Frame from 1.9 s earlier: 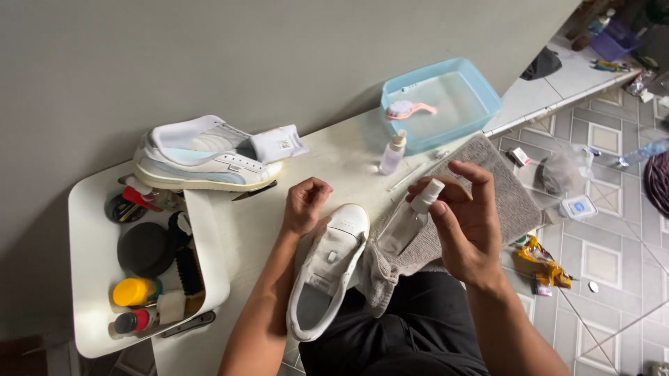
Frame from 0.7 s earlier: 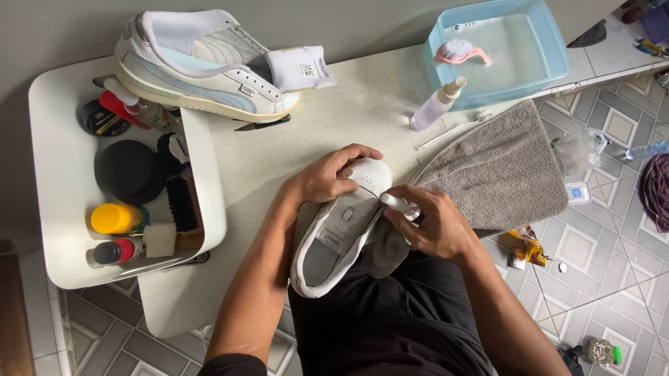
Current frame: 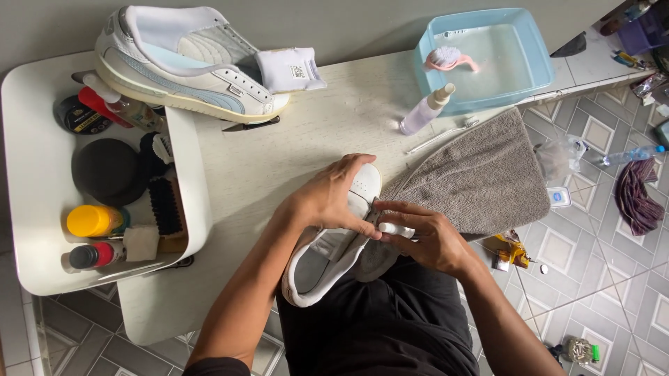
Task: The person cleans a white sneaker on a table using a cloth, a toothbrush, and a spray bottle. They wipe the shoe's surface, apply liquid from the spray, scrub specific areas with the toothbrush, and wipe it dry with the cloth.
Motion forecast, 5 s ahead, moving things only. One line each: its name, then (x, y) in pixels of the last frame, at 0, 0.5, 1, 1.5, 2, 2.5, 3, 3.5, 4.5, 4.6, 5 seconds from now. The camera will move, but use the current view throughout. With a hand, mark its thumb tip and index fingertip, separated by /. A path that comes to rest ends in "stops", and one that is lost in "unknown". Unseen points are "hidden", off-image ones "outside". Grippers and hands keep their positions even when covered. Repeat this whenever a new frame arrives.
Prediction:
small clear spray bottle with white nozzle: (397, 231) hidden hidden hidden (384, 146) (350, 135) stops
white toothbrush: (442, 137) (442, 137) (442, 137) (442, 137) (442, 137) (442, 137) (442, 137) (442, 137) (475, 129) (472, 135) (493, 163)
left hand: (380, 243)/(373, 158) (385, 242)/(368, 150) (385, 242)/(367, 149) (384, 242)/(366, 150) (391, 223)/(370, 147) (346, 152)/(339, 123) (353, 152)/(342, 120) (350, 152)/(338, 116) (337, 136)/(331, 107) (338, 135)/(331, 108) (330, 136)/(331, 129)
right hand: (381, 235)/(376, 219) (371, 193)/(390, 211) (369, 187)/(388, 204) (370, 185)/(389, 203) (379, 152)/(370, 136) (346, 135)/(345, 113) (384, 156)/(405, 132) (499, 160)/(492, 145) (464, 136)/(474, 126) (471, 136)/(487, 119) (500, 148)/(495, 145)

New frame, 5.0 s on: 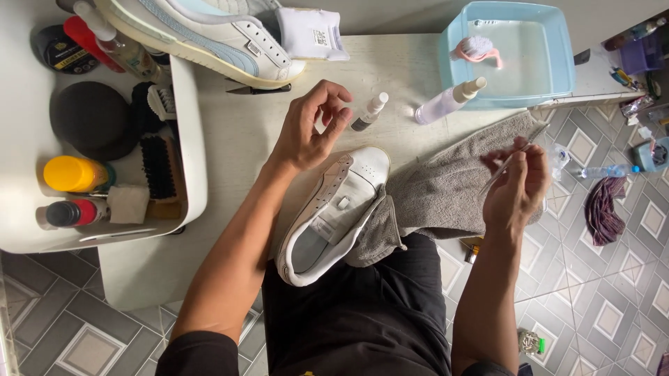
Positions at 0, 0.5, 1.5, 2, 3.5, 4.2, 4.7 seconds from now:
white toothbrush: (504, 165) (450, 167) (402, 177) (401, 176) (415, 165) (410, 171) (404, 173)
left hand: (350, 114)/(350, 107) (395, 246)/(376, 206) (379, 219)/(383, 213) (379, 220)/(383, 214) stops
right hand: (516, 152)/(510, 147) (450, 170)/(442, 162) (398, 162)/(410, 183) (397, 161)/(405, 183) (418, 147)/(427, 170) (403, 157)/(412, 183) (399, 158)/(411, 183)

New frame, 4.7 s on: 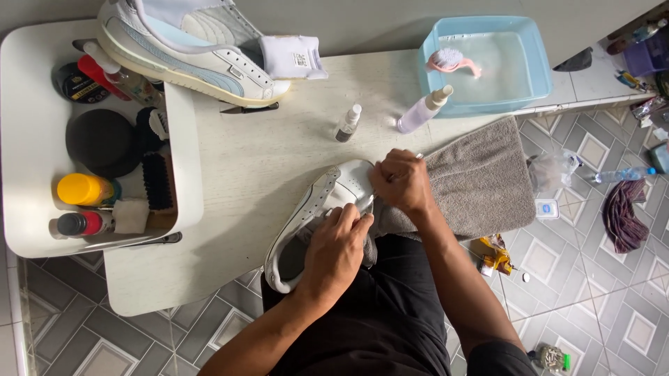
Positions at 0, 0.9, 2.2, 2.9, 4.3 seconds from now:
white toothbrush: (393, 182) (403, 171) (405, 164) (403, 175) (446, 186)
gray towel: (466, 184) (466, 184) (466, 184) (466, 184) (449, 194)
right hand: (382, 167)/(394, 190) (395, 156)/(406, 179) (400, 153)/(407, 174) (400, 164)/(406, 185) (404, 220)/(403, 225)

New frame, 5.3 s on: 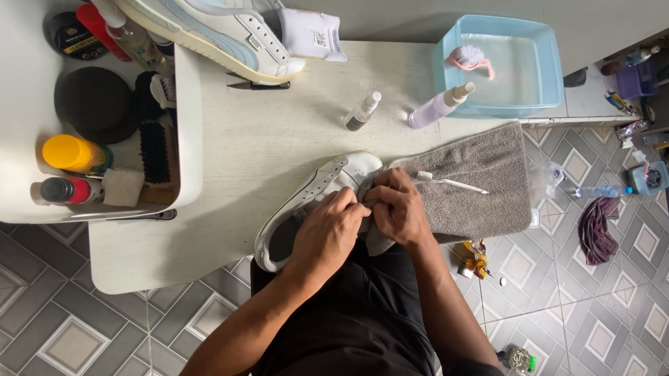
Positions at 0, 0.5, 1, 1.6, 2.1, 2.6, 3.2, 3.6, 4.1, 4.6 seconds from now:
small clear spray bottle with white nozzle: (363, 112) (363, 112) (363, 112) (363, 112) (363, 112) (363, 112) (363, 112) (363, 112) (403, 122) (387, 177)
gray towel: (460, 188) (462, 187) (459, 186) (459, 185) (445, 190) stops
left hand: (361, 216)/(365, 216) (361, 216)/(366, 217) (400, 257)/(390, 241) (401, 267)/(404, 234) (343, 174)/(314, 176) (334, 164)/(311, 171) (336, 167)/(319, 170) (335, 163)/(328, 157) stops
right hand: (382, 199)/(366, 204) (391, 194)/(374, 199) (406, 243)/(407, 234) (419, 230)/(414, 223) (379, 230)/(370, 217) (397, 210)/(391, 197) (443, 185)/(440, 182) (418, 159)/(429, 139) (408, 115)/(427, 69) (372, 178)/(368, 154)

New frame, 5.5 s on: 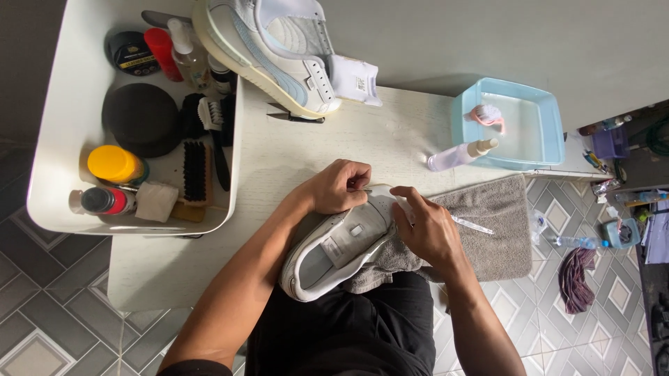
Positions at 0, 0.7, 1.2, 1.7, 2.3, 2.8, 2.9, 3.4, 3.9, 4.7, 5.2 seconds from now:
small clear spray bottle with white nozzle: (406, 209) (260, 136) (151, 156) (142, 164) stops
white toothbrush: (468, 225) (468, 225) (468, 225) (468, 225) (468, 225) (468, 225) (468, 225) (468, 225) (468, 225) (418, 228) (419, 224)
left hand: (362, 197)/(355, 190) (374, 194)/(383, 174) (351, 187)/(348, 181) (361, 200)/(353, 191) (357, 198)/(356, 190) (354, 199)/(350, 190) (356, 199)/(349, 189) (359, 200)/(351, 190) stops
right hand: (397, 208)/(392, 193) (242, 151)/(240, 122) (124, 164)/(110, 130) (404, 212)/(397, 178) (555, 242)/(545, 215) (589, 224)/(583, 200) (591, 216)/(589, 196) (581, 194)/(579, 173) (458, 222)/(458, 200) (427, 245)/(420, 231) (421, 238)/(415, 234)

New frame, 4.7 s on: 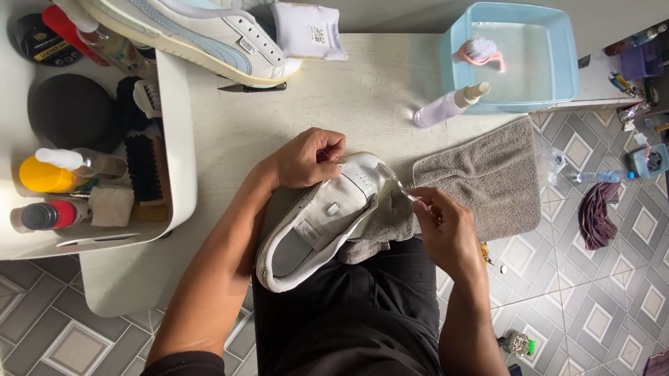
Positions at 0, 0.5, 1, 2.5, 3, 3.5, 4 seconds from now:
white toothbrush: (406, 191) (407, 186) (409, 185) (401, 188) (447, 157) (444, 162) (442, 167)
lilac spray bottle with beige nozzle: (450, 107) (450, 107) (450, 107) (450, 107) (450, 107) (452, 99) (383, 184)
right hand: (417, 208)/(409, 194) (411, 201)/(404, 198) (419, 200)/(415, 191) (407, 190)/(398, 190) (448, 168)/(446, 161) (448, 98)/(511, 65) (379, 198)/(363, 170)

